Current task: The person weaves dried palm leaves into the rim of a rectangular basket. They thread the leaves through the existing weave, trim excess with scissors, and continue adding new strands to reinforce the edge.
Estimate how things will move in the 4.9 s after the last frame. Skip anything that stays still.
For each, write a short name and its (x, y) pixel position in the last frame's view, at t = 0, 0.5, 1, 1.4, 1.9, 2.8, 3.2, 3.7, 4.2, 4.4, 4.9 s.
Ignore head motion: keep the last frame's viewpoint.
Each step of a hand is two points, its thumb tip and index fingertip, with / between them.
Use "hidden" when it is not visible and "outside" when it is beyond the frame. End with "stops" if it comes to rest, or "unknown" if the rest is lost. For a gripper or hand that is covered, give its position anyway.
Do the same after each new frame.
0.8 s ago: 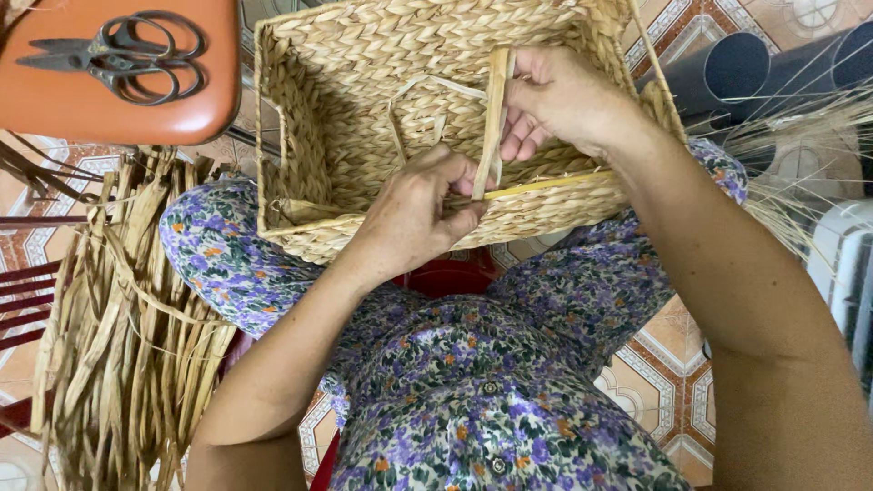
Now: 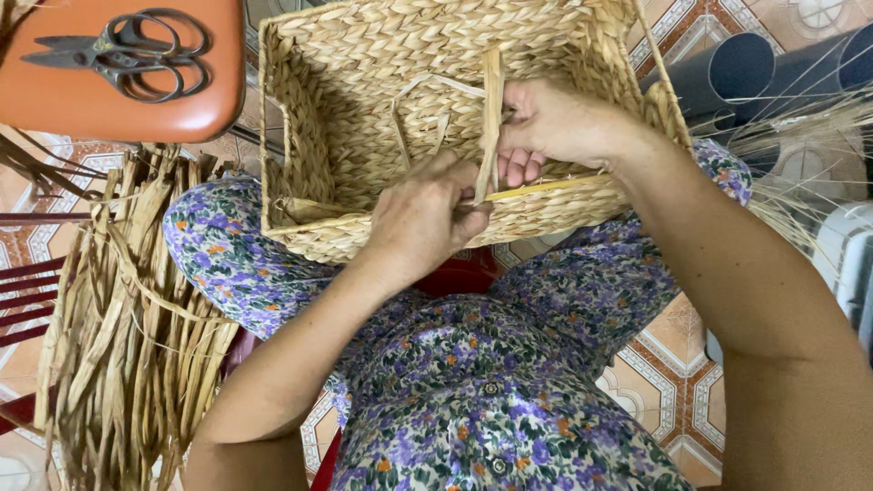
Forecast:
dried palm leaf strand: (492, 109) (500, 122) (489, 149) (546, 320) (627, 301) (546, 88) (514, 99) (499, 123) (515, 107) (518, 109) (527, 96)
left hand: (479, 215)/(472, 193) (470, 209)/(483, 190) (484, 189)/(477, 188) (483, 194)/(466, 197) (491, 203)/(490, 194) (503, 211)/(485, 199) (501, 214)/(481, 188) (499, 212)/(475, 197) (500, 214)/(496, 192) (502, 214)/(488, 190) (495, 214)/(485, 199)
right hand: (495, 139)/(490, 139) (491, 146)/(486, 146) (522, 196)/(525, 170) (654, 420)/(619, 437) (539, 279)/(522, 263) (555, 46)/(535, 65) (514, 76)/(501, 91) (500, 126)/(492, 128) (519, 104)/(512, 106) (523, 105)/(516, 106) (522, 80)/(515, 80)

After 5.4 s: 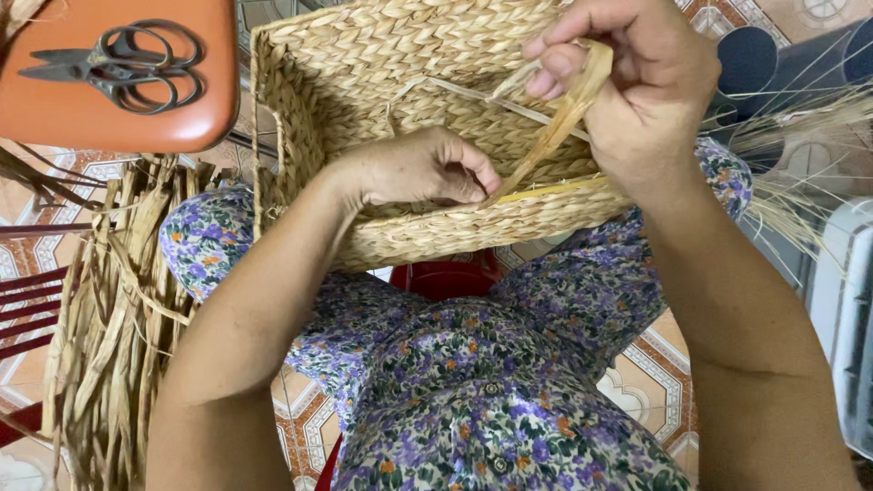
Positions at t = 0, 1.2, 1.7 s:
dried palm leaf strand: (576, 102) (600, 176) (548, 64)
left hand: (482, 202)/(495, 197) (485, 184)/(484, 186) (484, 145)/(501, 110)
right hand: (564, 46)/(566, 44) (560, 127)/(582, 112) outside

